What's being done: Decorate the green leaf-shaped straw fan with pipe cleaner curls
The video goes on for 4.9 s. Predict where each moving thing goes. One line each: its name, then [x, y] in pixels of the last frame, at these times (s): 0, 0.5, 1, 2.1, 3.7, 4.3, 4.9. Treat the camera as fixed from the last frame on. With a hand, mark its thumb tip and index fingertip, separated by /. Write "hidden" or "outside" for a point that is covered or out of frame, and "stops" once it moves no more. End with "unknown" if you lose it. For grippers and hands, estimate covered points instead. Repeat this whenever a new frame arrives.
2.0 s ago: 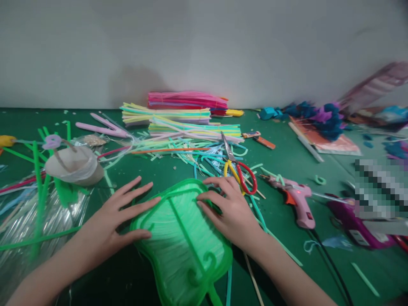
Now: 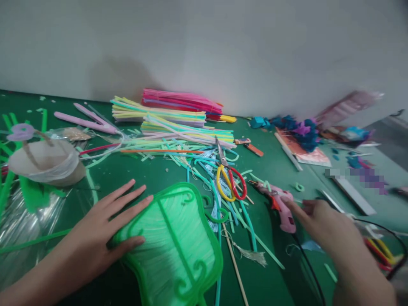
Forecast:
green leaf-shaped fan: [175, 244] [176, 240] [172, 238] [172, 237] [171, 236] stops
pink hot glue gun: [280, 201] [288, 203] hidden [190, 175] [201, 177] [265, 158] [250, 173]
left hand: [141, 237]/[150, 202] [142, 238]/[137, 220] [143, 240]/[140, 223] [141, 239]/[142, 223] [141, 238]/[142, 223] [139, 236]/[135, 223] [136, 226]/[132, 224]
right hand: [282, 196]/[299, 213] [277, 204]/[292, 222] unknown

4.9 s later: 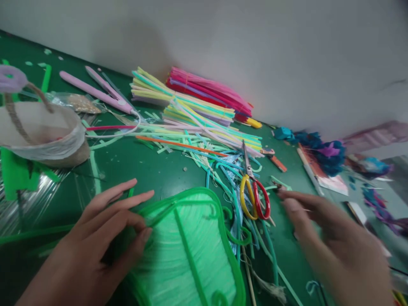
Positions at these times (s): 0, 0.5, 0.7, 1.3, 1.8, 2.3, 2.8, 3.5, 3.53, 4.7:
green leaf-shaped fan: [188, 255] [188, 254] [186, 254] [186, 254] [186, 254] [187, 253] [186, 252] [182, 256] [183, 256] [196, 259]
pink hot glue gun: [286, 192] [298, 211] stops
left hand: [146, 236]/[140, 233] [142, 227]/[138, 219] [145, 224]/[139, 218] [146, 217]/[139, 217] [147, 219]/[139, 224] [146, 223]/[141, 230] [145, 222]/[139, 231] [145, 218]/[169, 200] [145, 218]/[171, 201] [148, 220]/[176, 207]
right hand: [284, 204]/[281, 197] [206, 212]/[193, 203] [204, 209]/[191, 202] [197, 209]/[190, 203] [197, 209]/[189, 204] [198, 213]/[187, 206] [192, 222]/[179, 204] [178, 235]/[179, 207] [178, 236]/[179, 207] [217, 223]/[213, 211]

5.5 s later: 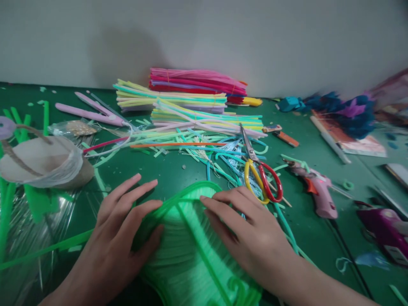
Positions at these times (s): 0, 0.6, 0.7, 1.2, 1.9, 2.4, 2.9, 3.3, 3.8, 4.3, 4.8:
left hand: [157, 222]/[161, 206] [156, 227]/[157, 232] [157, 227]/[157, 233] [155, 227]/[155, 234] [147, 224]/[152, 215] [150, 225]/[162, 215] [149, 236]/[165, 226] [151, 232]/[176, 206] [153, 236]/[177, 206] [155, 234]/[176, 205] [161, 248]/[175, 205]
right hand: [213, 214]/[201, 202] [186, 220]/[174, 202] [184, 221]/[174, 204] [181, 223]/[173, 204] [195, 206]/[186, 200] [190, 201]/[180, 202] [190, 210]/[176, 205] [196, 210]/[181, 201] [217, 212]/[210, 210] [214, 211]/[203, 201] [214, 216]/[205, 205]

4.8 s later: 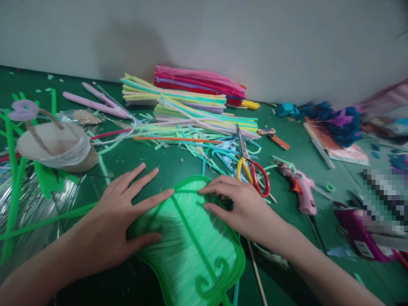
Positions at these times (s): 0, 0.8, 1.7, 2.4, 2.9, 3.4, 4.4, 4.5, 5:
green leaf-shaped fan: [191, 238] [191, 238] [193, 259] [194, 227] [193, 233] [192, 231] [186, 235] stops
pink hot glue gun: [302, 186] [302, 186] [302, 186] [302, 186] [303, 183] [335, 185] [231, 206] [228, 209] [225, 214]
left hand: [157, 229]/[172, 192] [157, 228]/[172, 193] [111, 249]/[115, 227] [144, 182]/[148, 177] [146, 223]/[154, 211] [141, 222]/[152, 217] [134, 209]/[154, 215] [135, 208]/[153, 215] [144, 209]/[151, 210]
right hand: [206, 204]/[199, 194] [206, 204]/[198, 195] [263, 288]/outside [280, 296]/[256, 291] [289, 189]/[305, 196] [311, 193]/[334, 198] [218, 226]/[242, 221] [215, 230]/[240, 224] [208, 234]/[236, 228]

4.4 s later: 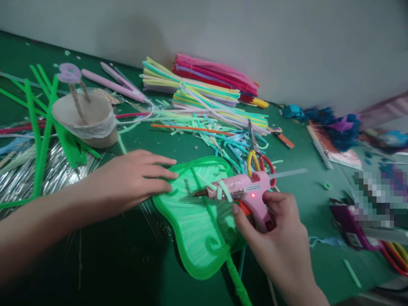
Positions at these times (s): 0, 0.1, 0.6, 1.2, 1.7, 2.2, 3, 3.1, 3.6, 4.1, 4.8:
green leaf-shaped fan: [200, 214] [198, 213] [198, 214] [199, 214] [204, 214] [204, 212] [200, 209] [199, 209] [216, 215] [210, 208] [176, 176]
pink hot glue gun: [245, 190] [242, 192] [239, 196] [254, 197] [287, 186] [295, 186] [285, 215] [298, 222] [345, 244] [339, 231] [335, 190]
left hand: [156, 184]/[173, 193] [156, 184]/[173, 192] [166, 184]/[171, 187] [166, 187]/[173, 182] [183, 175]/[194, 170] [212, 168]/[213, 161] [214, 167]/[202, 157] [208, 165]/[193, 160] [230, 168]/[216, 172] [226, 161]/[217, 156] [199, 150]/[201, 150]
right hand: [235, 204]/[258, 201] [232, 208]/[256, 203] [226, 211]/[252, 207] [236, 212]/[266, 213] [268, 198]/[295, 204] [278, 196]/[304, 203] [274, 206]/[270, 207] [279, 210]/[279, 208] [310, 218]/[318, 218] [309, 215]/[322, 211] [307, 185]/[309, 188]

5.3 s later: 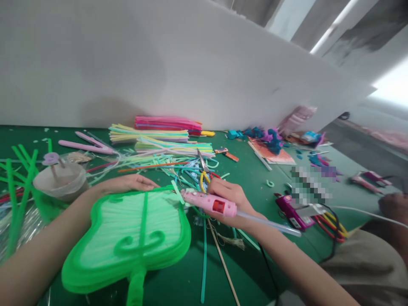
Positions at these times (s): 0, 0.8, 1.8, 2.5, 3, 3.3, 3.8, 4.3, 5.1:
pink hot glue gun: [210, 205] [202, 206] [199, 204] [202, 206] [205, 208] [208, 209] [208, 208] [208, 207] [211, 207]
right hand: [202, 206]/[213, 205] [201, 201]/[207, 207] [200, 198]/[204, 204] [203, 198]/[208, 204] [207, 199]/[210, 206] [209, 200]/[213, 208] [210, 199]/[213, 207] [210, 198]/[215, 207] [206, 205]/[214, 208]

